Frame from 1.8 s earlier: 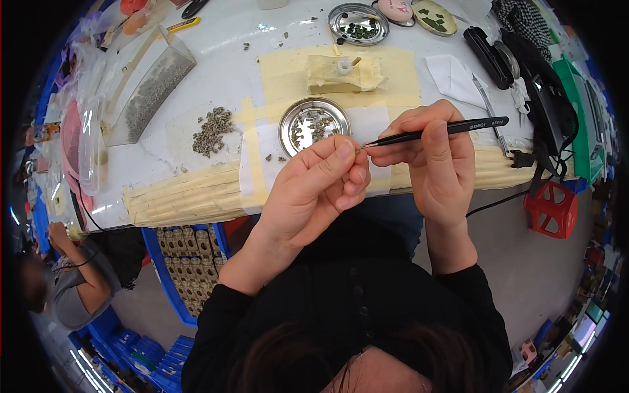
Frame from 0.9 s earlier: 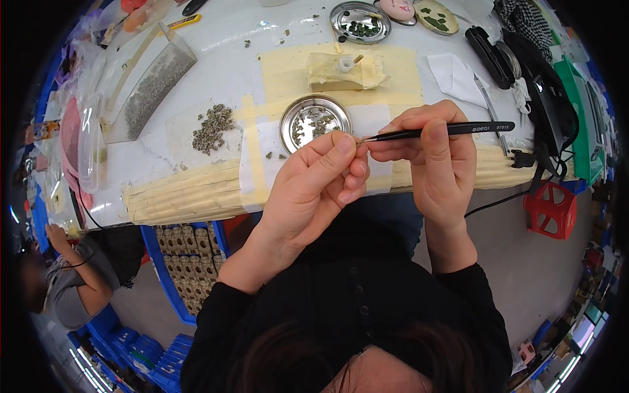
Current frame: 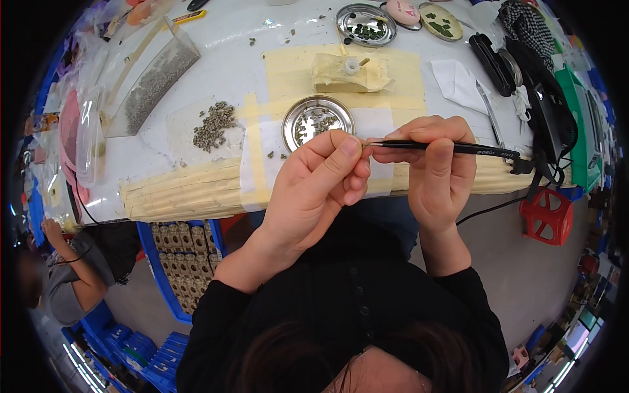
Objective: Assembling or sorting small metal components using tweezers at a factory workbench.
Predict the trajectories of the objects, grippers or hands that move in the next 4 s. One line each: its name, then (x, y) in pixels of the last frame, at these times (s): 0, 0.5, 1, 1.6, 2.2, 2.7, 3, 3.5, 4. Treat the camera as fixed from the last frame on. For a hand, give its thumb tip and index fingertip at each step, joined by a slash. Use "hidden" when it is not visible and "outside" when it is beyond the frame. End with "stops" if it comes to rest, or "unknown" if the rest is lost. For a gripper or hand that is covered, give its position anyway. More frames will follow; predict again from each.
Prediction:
black tweezers: (443, 147) (441, 146) (435, 130) (434, 129) (431, 129) (429, 143) (420, 144) (403, 156) (389, 134)
tiny metal component: (365, 143) (370, 149) (355, 139) (353, 141) (353, 139) (351, 147) (342, 149) hidden hidden
left hand: (347, 140)/(363, 153) (349, 145)/(363, 157) (338, 135)/(356, 153) (336, 133)/(352, 155) (331, 129)/(347, 134) (332, 135)/(347, 135) (324, 135)/(339, 136) (287, 155)/(295, 151) (209, 121)/(221, 117)
right hand: (444, 145)/(418, 133) (448, 147)/(418, 136) (436, 122)/(406, 122) (435, 118)/(403, 122) (430, 118)/(401, 123) (420, 136)/(399, 134) (407, 140)/(388, 134) (389, 155)/(377, 139) (346, 130)/(351, 116)

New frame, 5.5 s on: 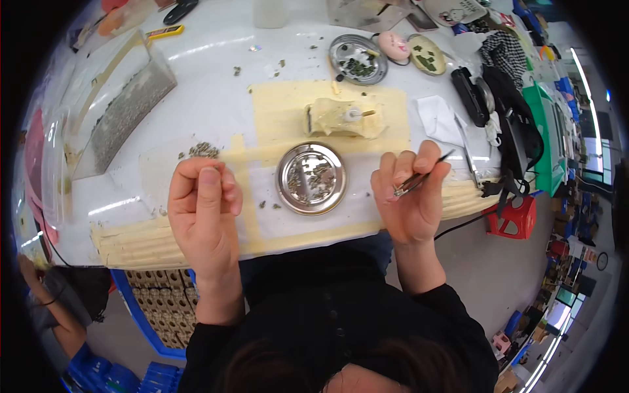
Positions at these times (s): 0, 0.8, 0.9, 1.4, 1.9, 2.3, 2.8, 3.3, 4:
black tweezers: (423, 176) (446, 166) (444, 164) (436, 163) (430, 164) (431, 168) (440, 196) (410, 270) (400, 261)
right hand: (448, 169)/(417, 169) (451, 153)/(449, 158) (450, 153)/(447, 158) (446, 153)/(443, 155) (443, 152)/(439, 154) (447, 155)/(438, 159) (458, 198)/(433, 193) (353, 255)/(372, 232) (347, 241)/(361, 219)

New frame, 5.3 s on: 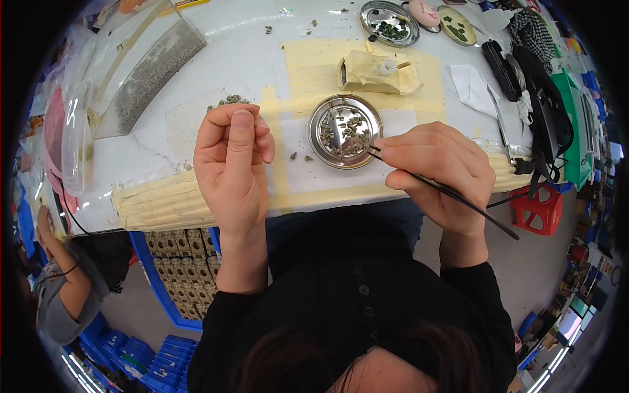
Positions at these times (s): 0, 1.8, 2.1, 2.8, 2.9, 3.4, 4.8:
black tweezers: (442, 189) (437, 181) (436, 182) (398, 248) (389, 251) (377, 251) (411, 256)
tiny metal component: hidden hidden hidden (342, 160) (336, 162) (333, 163) (339, 175)
left hand: (238, 118)/(254, 112) (263, 116)/(285, 118) (276, 119)/(299, 120) (321, 128)/(334, 129) (324, 129)/(339, 130) (325, 130)/(343, 135) (333, 140)/(345, 138)
right hand: (381, 181)/(394, 155) (380, 183)/(391, 153) (382, 183)/(391, 152) (355, 214)/(370, 198) (347, 222)/(365, 204) (344, 221)/(358, 205) (359, 235)/(376, 215)

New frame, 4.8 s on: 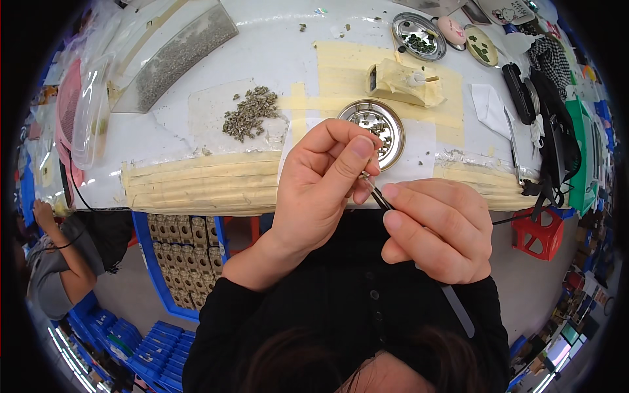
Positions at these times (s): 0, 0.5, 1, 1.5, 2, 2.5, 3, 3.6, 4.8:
black tweezers: (427, 259) (406, 262) (401, 255) (428, 242) (464, 212) (467, 181) (458, 172) (442, 155) (463, 176)
tiny metal component: (365, 176) (363, 178) (362, 178) (367, 175) (371, 172) (376, 168) (378, 166) (383, 160) (382, 166)
left hand: (361, 142)/(372, 142) (359, 142)/(372, 144) (359, 142)/(372, 141) (340, 133)/(355, 135) (344, 133)/(356, 138) (360, 142)/(371, 150) (362, 147)/(372, 149) (363, 147)/(374, 150) (365, 144)/(379, 149)
right hand: (378, 235)/(397, 218) (374, 235)/(388, 226) (375, 237)/(384, 230) (389, 219)/(410, 209) (414, 211)/(422, 179) (442, 178)/(426, 161) (453, 169)/(424, 157) (459, 145)/(426, 147) (451, 174)/(431, 158)

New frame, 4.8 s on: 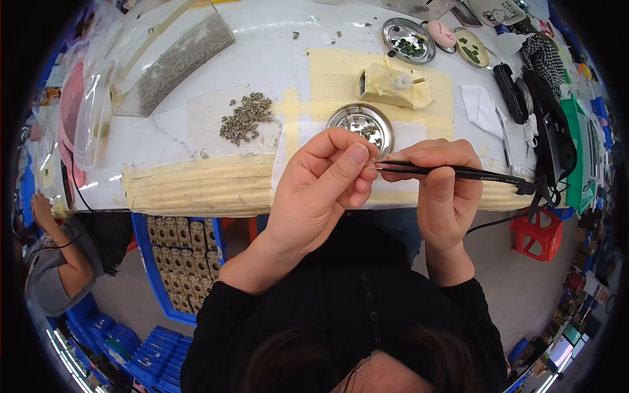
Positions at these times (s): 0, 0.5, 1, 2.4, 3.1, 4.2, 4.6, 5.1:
black tweezers: (450, 173) (451, 187) (451, 189) (445, 149) (433, 138) (433, 138) (433, 138) (440, 133)
right hand: (438, 171)/(419, 157) (429, 183)/(420, 165) (426, 185)/(417, 164) (456, 139)/(423, 140) (448, 127)/(417, 135) unknown

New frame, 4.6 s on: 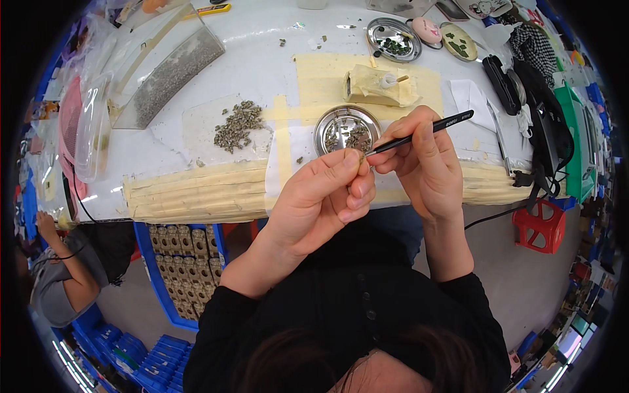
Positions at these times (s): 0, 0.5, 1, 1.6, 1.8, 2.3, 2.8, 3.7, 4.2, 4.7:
black tweezers: (420, 134) (427, 128) (463, 106) (462, 106) (463, 109) (467, 115) (427, 140) (424, 139) stops
right hand: (429, 121)/(400, 134) (442, 116)/(411, 123) (451, 93)/(433, 90) (446, 91)/(431, 88) unknown

